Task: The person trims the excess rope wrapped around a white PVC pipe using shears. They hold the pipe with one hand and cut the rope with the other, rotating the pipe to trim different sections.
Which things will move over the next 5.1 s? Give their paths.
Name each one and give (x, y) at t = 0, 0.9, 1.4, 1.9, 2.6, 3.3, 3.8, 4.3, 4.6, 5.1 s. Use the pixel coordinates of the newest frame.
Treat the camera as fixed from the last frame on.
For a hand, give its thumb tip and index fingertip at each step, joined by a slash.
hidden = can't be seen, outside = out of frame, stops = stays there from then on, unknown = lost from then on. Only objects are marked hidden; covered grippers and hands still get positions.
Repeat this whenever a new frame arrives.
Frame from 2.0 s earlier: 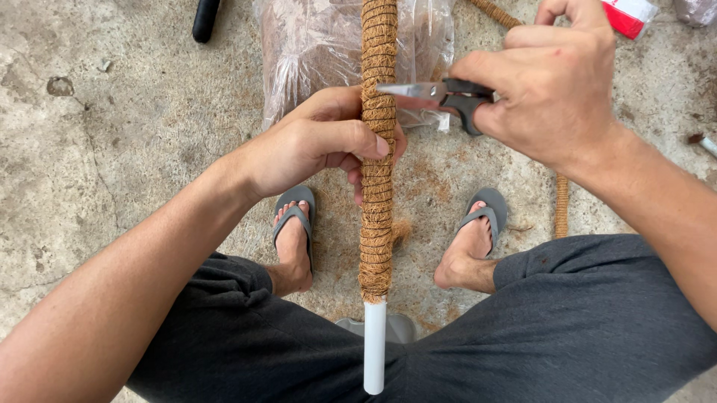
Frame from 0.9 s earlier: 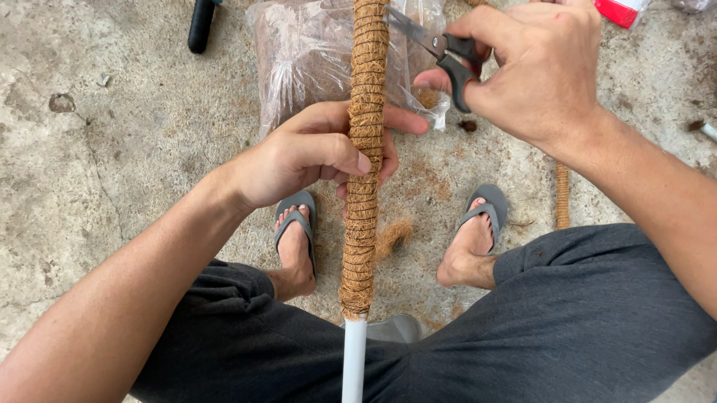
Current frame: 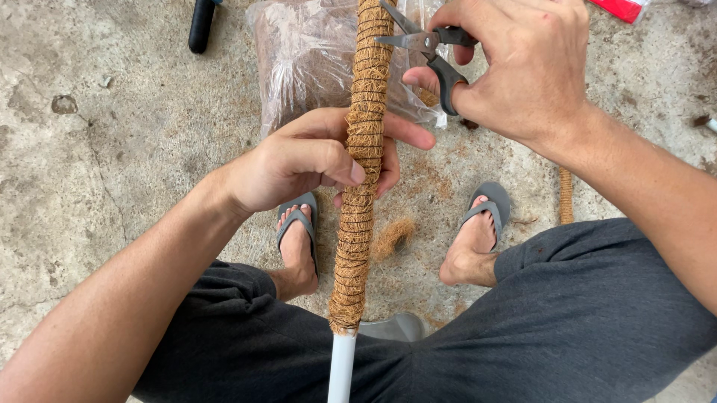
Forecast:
rope-wrapped white PVC pipe: (364, 159) (364, 154) (371, 133) (373, 128) (373, 126) (353, 117) (280, 67) (304, 58) (318, 65) (388, 62)
black-handled scissors: (429, 43) (450, 30) (427, 71) (440, 57) (431, 63) (491, 28) (464, 36) (438, 101) (408, 143) (422, 120)
left hand: (353, 181)/(427, 147) (358, 173)/(419, 139) (392, 138)/(407, 122) (397, 134)/(399, 120) (399, 133)/(395, 119) (354, 113)/(369, 75) (263, 50)/(275, 14) (282, 32)/(299, 20) (279, 22)/(303, 13) outside
right hand: (417, 84)/(448, 44) (429, 65)/(463, 42) (435, 84)/(454, 57) (447, 83)/(469, 58) (437, 86)/(465, 62) (461, 60)/(513, 55) (451, 80)/(482, 55) (419, 149)/(430, 112) (402, 185)/(407, 164) (410, 147)/(423, 147)

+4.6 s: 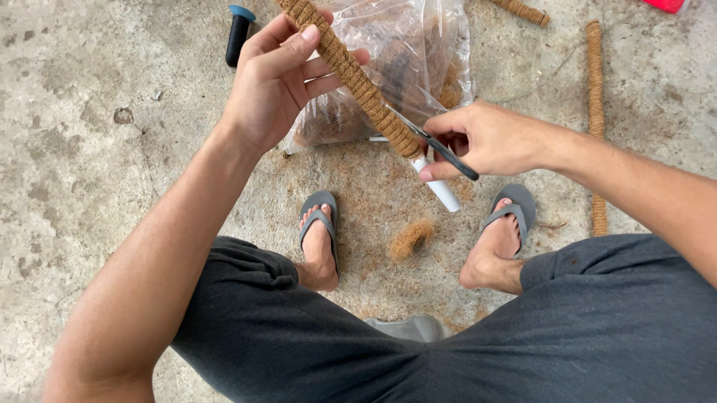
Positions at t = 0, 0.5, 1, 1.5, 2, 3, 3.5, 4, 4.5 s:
rope-wrapped white PVC pipe: (342, 65) (410, 61) (340, 60) (352, 69) (401, 128) (392, 130) (391, 135) (384, 118) (380, 105)
black-handled scissors: (429, 139) (443, 116) (412, 130) (465, 53) (470, 7) (483, 17) (483, 17) (491, 22) (476, 21)
left hand: (306, 26)/(329, 18) (175, 5)/outside (296, 17)/(313, 14) (334, 47)/(362, 32) (396, 99)/(441, 92) (383, 92)/(443, 95) (382, 97)/(447, 100) (368, 82)/(444, 61) (372, 64)/(423, 42)
right hand: (421, 180)/(429, 160) (431, 143)/(444, 143) (415, 154)/(431, 137) (440, 107)/(468, 62) (460, 54)/(480, 6) (458, 64)/(504, 36) (471, 44)/(506, 30) (466, 52)/(516, 39) (461, 64)/(502, 40)

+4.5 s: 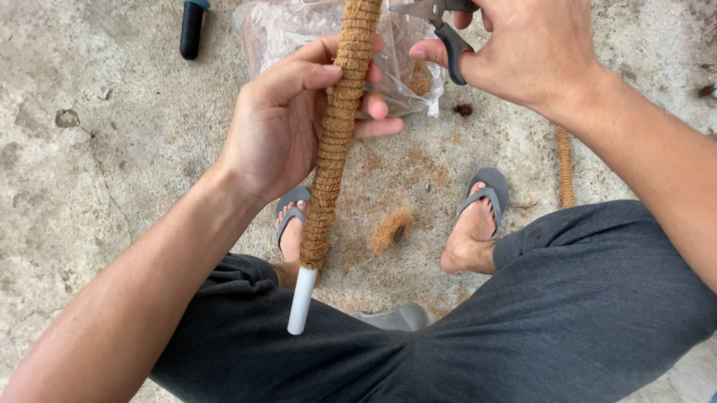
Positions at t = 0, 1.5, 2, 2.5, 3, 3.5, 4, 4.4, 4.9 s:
black-handled scissors: (437, 11) (413, 50) (402, 67) (402, 63) (407, 59) (402, 58) (401, 62) (417, 44) (395, 89)
left hand: (328, 67)/(381, 39) (318, 50)/(364, 28) (318, 47)/(366, 22) (318, 43)/(360, 36) (312, 39)/(344, 22) (313, 41)/(345, 20) (314, 40)/(343, 21) (311, 35)/(342, 26) (311, 35)/(327, 27)
right hand: (426, 58)/(465, 30) (436, 56)/(438, 40) (439, 63)/(429, 50) (450, 55)/(432, 45) (462, 50)/(436, 32) (452, 53)/(435, 32) (450, 49)/(439, 35) (429, 64)/(429, 27) (435, 77)/(424, 55)

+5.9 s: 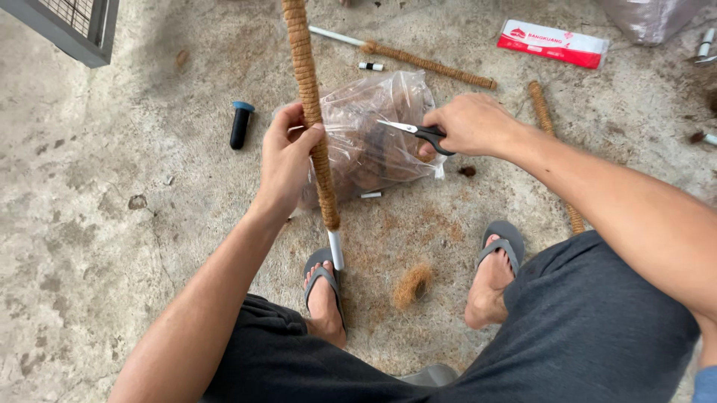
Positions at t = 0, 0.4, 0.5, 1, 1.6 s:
rope-wrapped white PVC pipe: (313, 114) (296, 101) (295, 103) (287, 114) (351, 106)
black-handled scissors: (417, 131) (421, 143) stops
left hand: (318, 126)/(311, 103) (309, 125)/(295, 110) (311, 126)/(294, 112) (305, 128)/(280, 115) (361, 146)/(345, 123)
right hand: (418, 160)/(439, 143) (432, 169)/(435, 145) (432, 168)/(434, 144) (427, 175)/(437, 153) (411, 177)/(421, 150)

